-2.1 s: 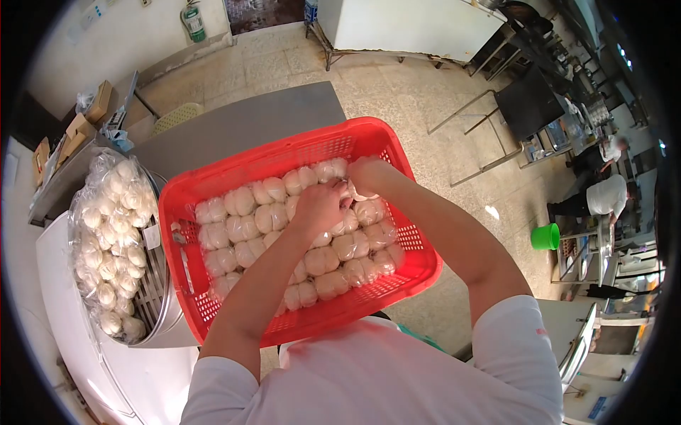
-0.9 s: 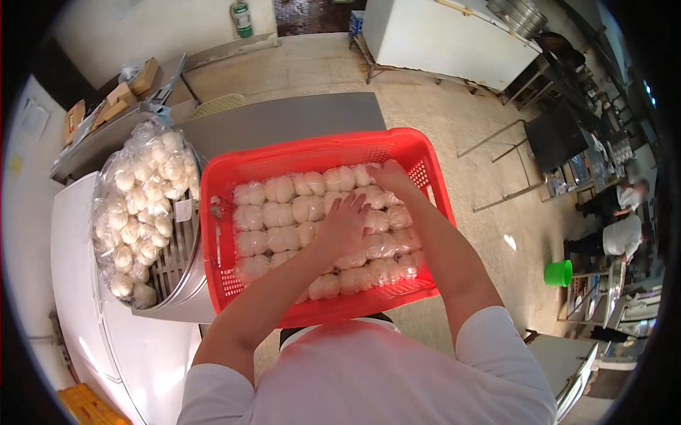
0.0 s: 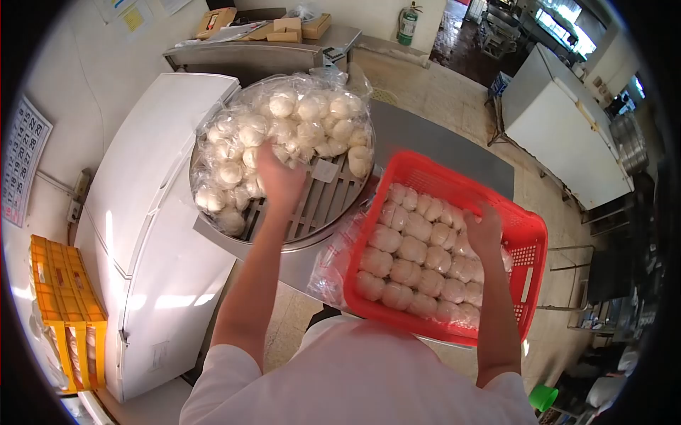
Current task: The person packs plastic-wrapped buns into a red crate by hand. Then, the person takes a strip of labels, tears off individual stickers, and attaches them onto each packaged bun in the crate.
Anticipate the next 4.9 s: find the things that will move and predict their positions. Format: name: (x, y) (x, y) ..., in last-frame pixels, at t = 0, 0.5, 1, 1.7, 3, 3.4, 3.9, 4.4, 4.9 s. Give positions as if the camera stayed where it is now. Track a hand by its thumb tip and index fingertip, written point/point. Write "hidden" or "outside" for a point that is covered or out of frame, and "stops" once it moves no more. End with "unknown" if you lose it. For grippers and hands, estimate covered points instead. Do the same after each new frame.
plastic-wrapped bun: (279, 152) (271, 131) (431, 272) (530, 244) (505, 240) stops
left hand: (303, 153)/(275, 137) (262, 127)/(261, 120) (441, 296)/(444, 254) (525, 236)/(517, 249) (493, 246)/(502, 239) (512, 251)/(522, 239) (512, 268)/(520, 245) (492, 256)/(489, 224) (471, 253)/(466, 218)
right hand: (467, 212)/(476, 205) (413, 227)/(421, 208) (442, 261)/(434, 253) (532, 257)/(545, 247) (506, 252)/(514, 240) (564, 298)/(573, 284) (531, 319)/(543, 306) (535, 321)/(542, 311) (533, 320)/(540, 313)

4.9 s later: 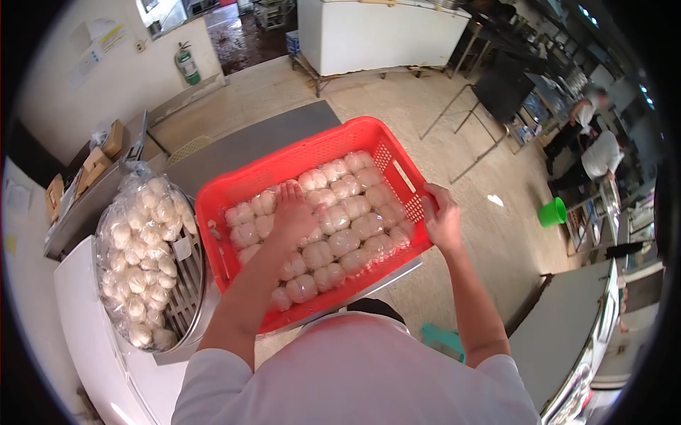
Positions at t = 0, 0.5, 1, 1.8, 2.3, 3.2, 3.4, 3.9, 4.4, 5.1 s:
left hand: (321, 203)/(293, 183) (335, 214)/(304, 185) (462, 208)/(450, 186) (570, 225)/(576, 214) (547, 153)/(546, 140) (430, 37)/(426, 29) (397, 23)/(395, 18) (290, 29)/(289, 31) (229, 53)/(229, 56) (155, 113)/(158, 116)
right hand: (428, 200)/(428, 187) (431, 202)/(431, 192) (517, 243)/(506, 238) (580, 198)/(570, 185) (545, 130)/(533, 125) (405, 23)/(400, 23) (374, 9)/(369, 12) (283, 21)/(292, 19) (215, 46)/(221, 43) (153, 96)/(155, 97)

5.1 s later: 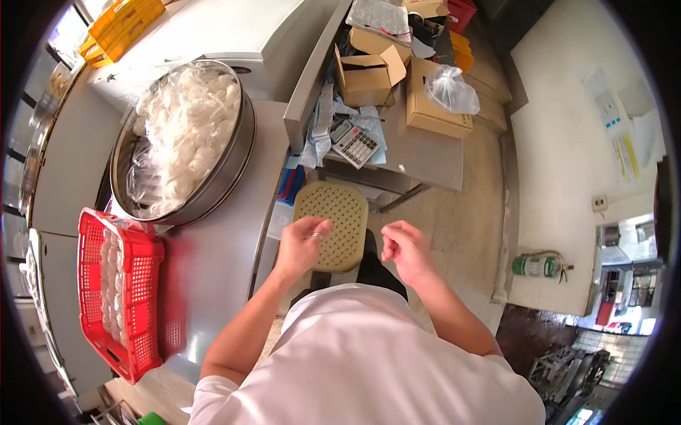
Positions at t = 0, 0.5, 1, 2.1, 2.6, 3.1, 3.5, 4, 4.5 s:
blue-backed label strip: (367, 119) (367, 119) (367, 119) (356, 119) (402, 110) (391, 168) (351, 208) (305, 382) outside
left hand: (327, 223)/(329, 225) (356, 176)/(358, 182) (368, 189)/(369, 194) (361, 199)/(357, 201) (376, 159)/(362, 159) (411, 156)/(414, 158) (361, 190)/(363, 185) (310, 394)/(315, 387) outside
right hand: (388, 229)/(387, 232) (397, 153)/(399, 146) (392, 133)/(390, 131) (367, 119)/(372, 120) (418, 115)/(423, 115) (415, 167)/(417, 167) (393, 209)/(392, 212) (311, 387)/(309, 384) outside

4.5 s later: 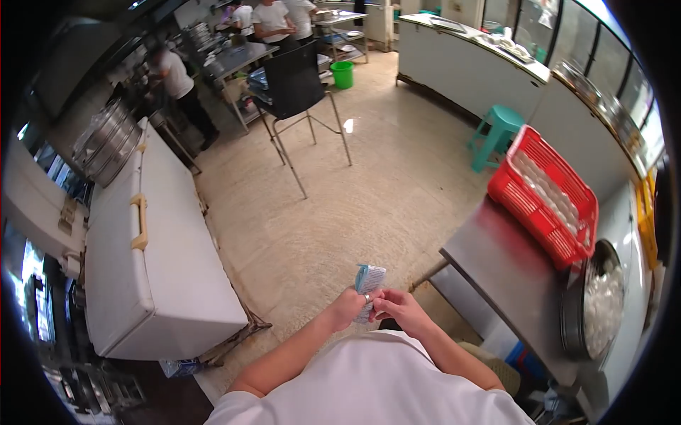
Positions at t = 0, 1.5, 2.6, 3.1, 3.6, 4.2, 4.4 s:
blue-backed label strip: (368, 289) (394, 78) (513, 89) (551, 114) (583, 141) (604, 171) (614, 186)
left hand: (379, 290)/(381, 299) (399, 76)/(402, 83) (510, 88)/(507, 92) (549, 113)/(544, 116) (590, 152)/(583, 153) (609, 201)/(604, 203) (614, 209)/(608, 212)
right hand: (376, 299)/(369, 301) (401, 82)/(401, 86) (516, 90)/(514, 91) (558, 118)/(555, 118) (585, 139)/(586, 142) (605, 158)/(606, 161) (621, 177)/(621, 182)

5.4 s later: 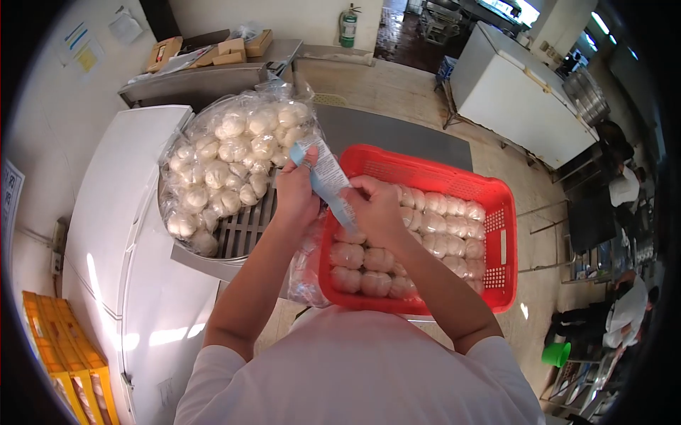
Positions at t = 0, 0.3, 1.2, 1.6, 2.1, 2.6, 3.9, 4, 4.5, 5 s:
blue-backed label strip: (328, 183) (321, 209) (327, 176) (335, 177) (280, 213) (314, 226) (316, 220) (316, 220) (314, 218) (296, 214)
left hand: (310, 149)/(317, 146) (261, 163)/(267, 156) (295, 213)/(284, 192) (340, 233)/(348, 216) (229, 149)/(237, 141) (259, 174)/(264, 176) (344, 245)/(351, 254) (345, 245)/(354, 255) (339, 240)/(349, 244) (309, 232)/(316, 234)
right hand: (345, 191)/(345, 188) (355, 161)/(349, 162) (390, 158)/(385, 152) (336, 137)/(326, 136) (328, 262)/(321, 256) (364, 271)/(359, 267) (351, 263)/(357, 249) (352, 265)/(357, 252) (360, 267)/(359, 268) (373, 184)/(381, 181)

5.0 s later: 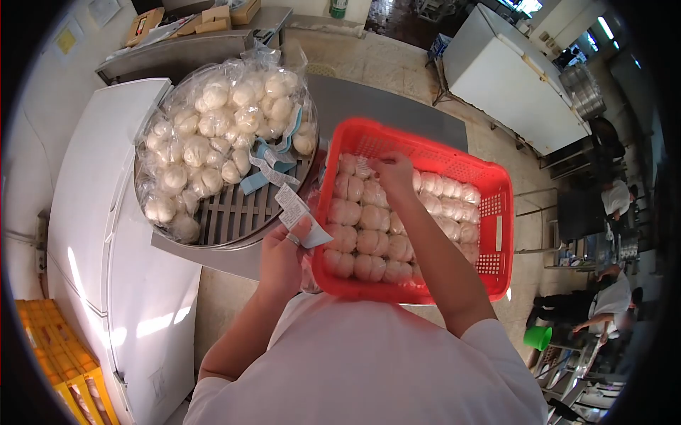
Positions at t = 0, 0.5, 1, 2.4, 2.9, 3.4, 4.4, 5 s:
blue-backed label strip: (287, 198) (287, 194) (296, 194) (278, 193) (282, 194) (292, 196) (287, 209) (271, 196)
printed white sticker: hidden hidden hidden (364, 168) (348, 183) stops
printed white sticker: hidden hidden hidden hidden hidden hidden (329, 270) (338, 208)
left hand: (303, 219)/(311, 221) (307, 223)/(314, 220) (314, 216)/(324, 218) (280, 208)/(290, 214) (291, 214)/(301, 223) (306, 215)/(317, 223) (309, 224)/(318, 228) (277, 208)/(286, 217)
right hand: (369, 162)/(378, 159) (374, 161)/(379, 154) (357, 207)/(362, 185) (373, 168)/(375, 166) (353, 179)/(368, 170) (356, 202)/(355, 179) (342, 276)/(344, 279) (349, 210)/(353, 206)

